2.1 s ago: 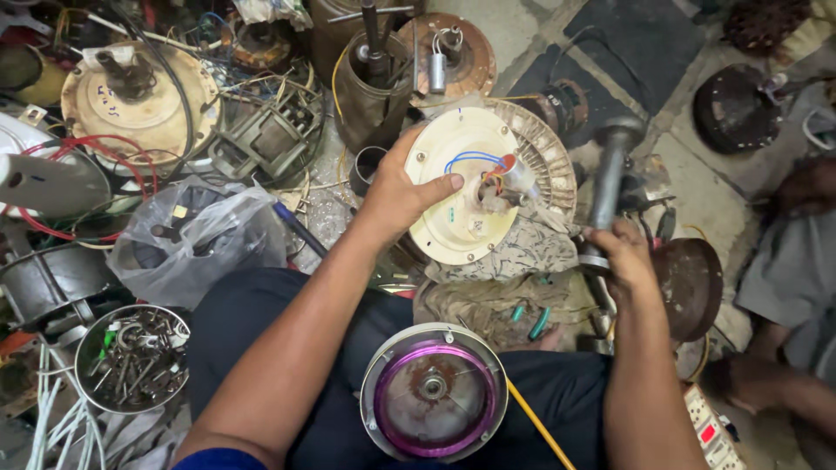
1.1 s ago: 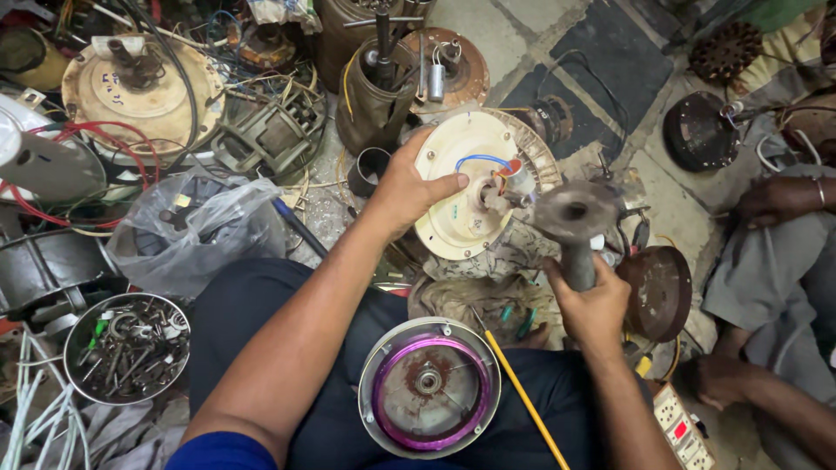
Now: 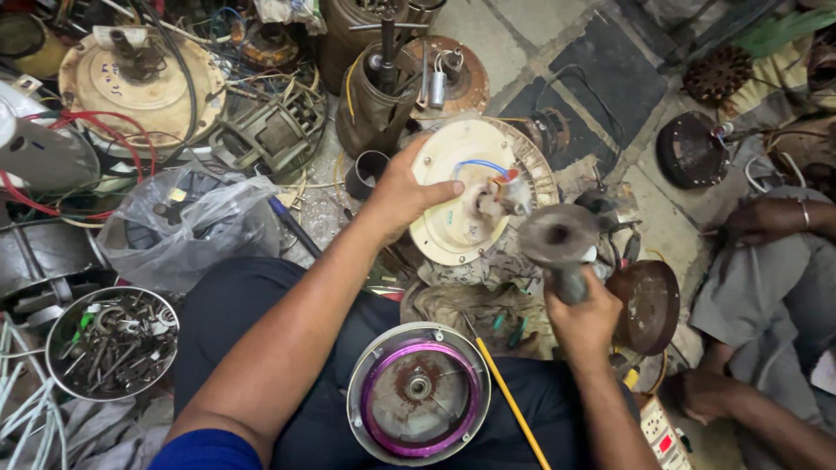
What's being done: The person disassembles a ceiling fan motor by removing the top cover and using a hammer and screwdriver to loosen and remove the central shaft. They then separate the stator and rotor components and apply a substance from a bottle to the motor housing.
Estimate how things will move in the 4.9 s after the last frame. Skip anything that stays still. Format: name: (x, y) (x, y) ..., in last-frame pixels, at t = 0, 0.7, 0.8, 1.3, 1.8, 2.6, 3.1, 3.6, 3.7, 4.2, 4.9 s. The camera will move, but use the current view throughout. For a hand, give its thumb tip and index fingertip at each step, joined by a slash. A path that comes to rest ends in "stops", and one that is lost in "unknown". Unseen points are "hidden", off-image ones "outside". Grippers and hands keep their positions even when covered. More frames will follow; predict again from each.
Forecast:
cream fan motor cover with stator and shaft: (462, 191) (465, 190) (462, 188) (459, 187) (457, 187) (461, 187) (461, 187) (466, 185) (460, 184) (458, 184) (526, 209)
flanged steel pipe: (563, 261) (564, 248) (578, 253) (641, 271) (557, 242) (577, 244) (568, 240) (609, 250) (657, 262) (590, 240) (584, 287)
left hand: (464, 191)/(456, 139) (464, 189)/(454, 137) (462, 188)/(452, 136) (460, 190)/(451, 137) (459, 189)/(449, 137) (461, 189)/(451, 134) (460, 186)/(450, 134) (460, 186)/(448, 132) (459, 186)/(448, 131) (455, 183)/(444, 130) (511, 241)/(519, 184)
right hand: (550, 274)/(566, 273) (558, 269)/(574, 274) (562, 267)/(579, 269) (576, 262)/(589, 274) (557, 275)/(570, 268) (561, 274)/(574, 271) (561, 280)/(575, 265) (572, 267)/(587, 264) (588, 261)/(601, 265) (564, 272)/(577, 266) (547, 281)/(562, 273)

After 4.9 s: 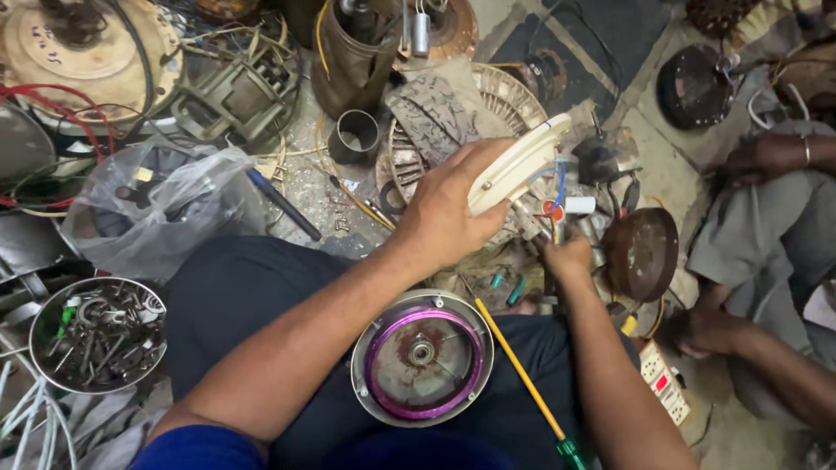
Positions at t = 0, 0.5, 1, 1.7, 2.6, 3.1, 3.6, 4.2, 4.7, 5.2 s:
cream fan motor cover with stator and shaft: (517, 166) (526, 168) (526, 169) (521, 166) (479, 154) (482, 183) (486, 167) (491, 158) (488, 161) (482, 167)
flanged steel pipe: (577, 242) (585, 241) (543, 280) stops
left hand: (501, 203)/(509, 138) (505, 200)/(516, 145) (507, 201)/(518, 145) (507, 199)/(510, 140) (468, 150)/(456, 93) (432, 132)/(453, 137) (429, 130)/(455, 135) (429, 125)/(454, 130) (427, 120)/(444, 120) (431, 119)/(438, 114)
right hand: (539, 237)/(554, 228) (525, 231)/(536, 217) (521, 240)/(560, 200) (504, 219)/(548, 183) (539, 182)/(529, 157) (525, 141)/(516, 136) (514, 107)/(507, 113) (512, 90)/(510, 98) (522, 102)/(513, 100) (544, 174)/(562, 144)

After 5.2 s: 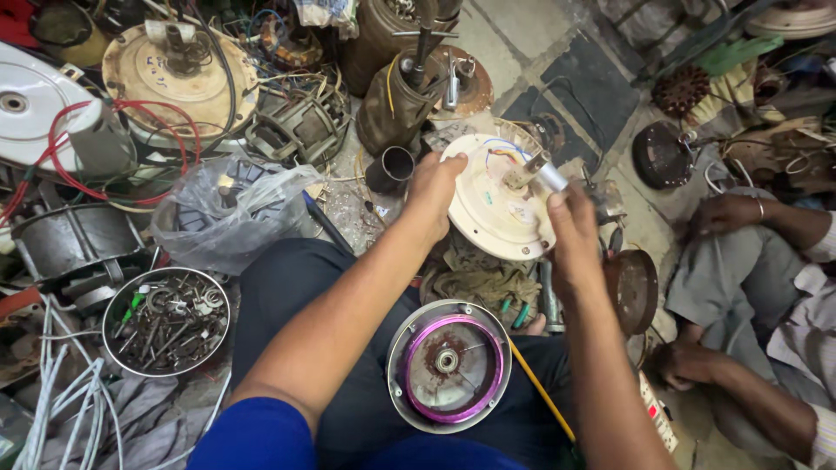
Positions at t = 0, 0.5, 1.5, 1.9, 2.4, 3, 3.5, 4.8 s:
cream fan motor cover with stator and shaft: (503, 196) (519, 200) (536, 189) (536, 193) (535, 199) (534, 196) (537, 167) (544, 188)
left hand: (462, 157)/(465, 154) (468, 175)/(492, 179) (486, 199)/(504, 139) (487, 209)/(496, 149) (488, 216)/(494, 157) (488, 212)/(495, 151) (536, 204)/(528, 153) (537, 205)/(539, 178)
right hand: (557, 199)/(567, 180) (563, 193)/(545, 180) (556, 177)/(568, 152) (557, 181)/(562, 161) (551, 195)/(559, 174) (548, 191)/(559, 170) (588, 170)/(561, 162) (525, 233)/(538, 217)

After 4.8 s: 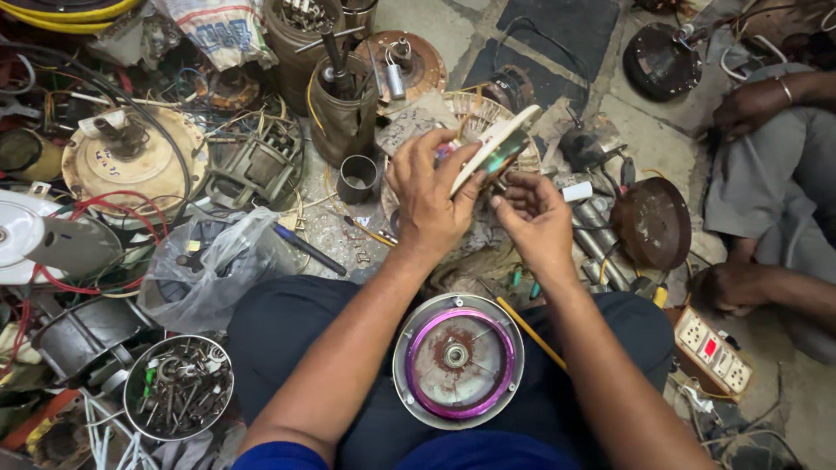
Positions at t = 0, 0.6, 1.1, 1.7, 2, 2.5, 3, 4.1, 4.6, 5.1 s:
cream fan motor cover with stator and shaft: (495, 151) (489, 143) (497, 135) (495, 128) (492, 123) (487, 124) (478, 131) (488, 118) (505, 132) (510, 132)
patterned grey rag: (418, 124) (497, 219) (482, 221) (469, 183) (469, 188) (467, 203) (477, 209) (433, 228) stops
left hand: (482, 175)/(475, 147) (466, 170)/(468, 138) (469, 156)/(481, 125) (470, 144)/(486, 114) (468, 137)/(480, 105) (462, 131)/(468, 101) (454, 127)/(455, 98) (462, 131)/(472, 98) (521, 110)/(505, 89) (516, 98)/(503, 92)
right hand: (499, 200)/(509, 178) (541, 219)/(548, 207) (523, 220)/(523, 227) (483, 172)/(495, 170) (485, 156)/(478, 169) (474, 157)/(478, 169) (483, 167)/(490, 159) (482, 163)/(491, 158) (452, 174)/(527, 119) (513, 155)/(492, 156)

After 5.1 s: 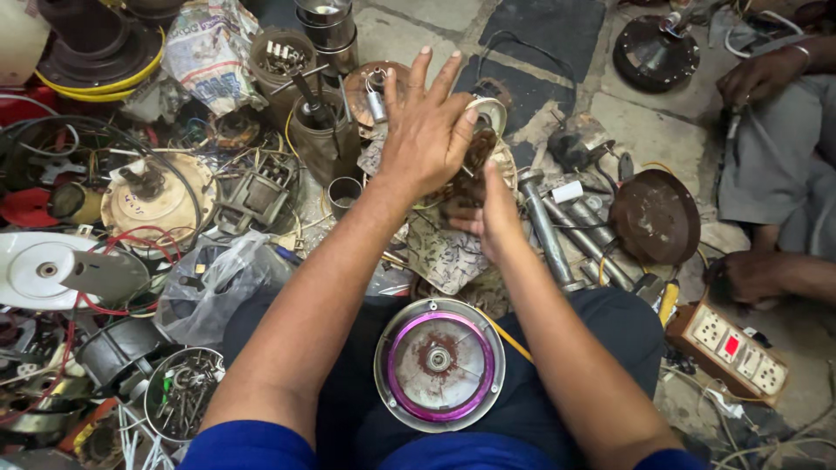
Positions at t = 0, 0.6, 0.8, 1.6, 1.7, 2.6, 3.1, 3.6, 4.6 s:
cream fan motor cover with stator and shaft: (482, 141) (486, 139) (516, 146) (580, 208) (569, 189) (587, 238) (596, 264) (500, 265) (418, 157)
left hand: (470, 109)/(466, 105) (482, 122)/(478, 114) (488, 185)/(494, 166) (557, 458)/(568, 431) (569, 416)/(605, 413) (349, 270)/(330, 233) (401, 311)/(397, 254) (405, 263)/(448, 250) (409, 138)/(410, 120)
right hand: (490, 163)/(480, 165) (451, 169)/(496, 140) (523, 172)/(501, 140) (492, 197)/(456, 163) (472, 210)/(439, 175) (448, 247)/(423, 205) (476, 271)/(448, 222) (535, 317)/(501, 253) (518, 268)/(528, 226)

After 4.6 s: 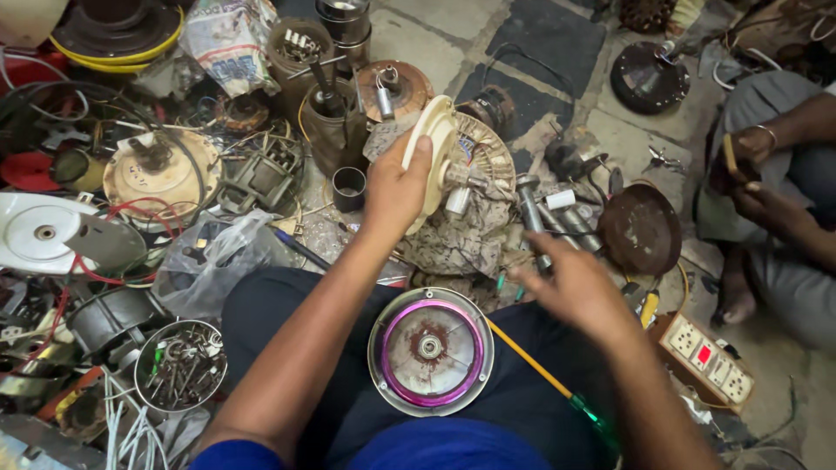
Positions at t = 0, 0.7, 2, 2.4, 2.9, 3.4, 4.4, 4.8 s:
flanged steel pipe: (533, 222) (534, 227) (552, 229) (547, 224) (627, 194) (628, 191) (532, 232) (543, 223)
left hand: (425, 144)/(426, 129) (438, 132)/(434, 103) (433, 123)/(423, 97) (420, 125)/(409, 100) (419, 126)/(408, 101) (425, 125)/(417, 99) (408, 120)/(402, 95) (407, 122)/(400, 94)
right hand: (518, 278)/(530, 239) (530, 256)/(552, 231) (513, 240)/(526, 237) (513, 243)/(529, 233) (562, 220)/(580, 212) (568, 207)/(593, 199) (499, 244)/(516, 236) (520, 244)/(545, 223)

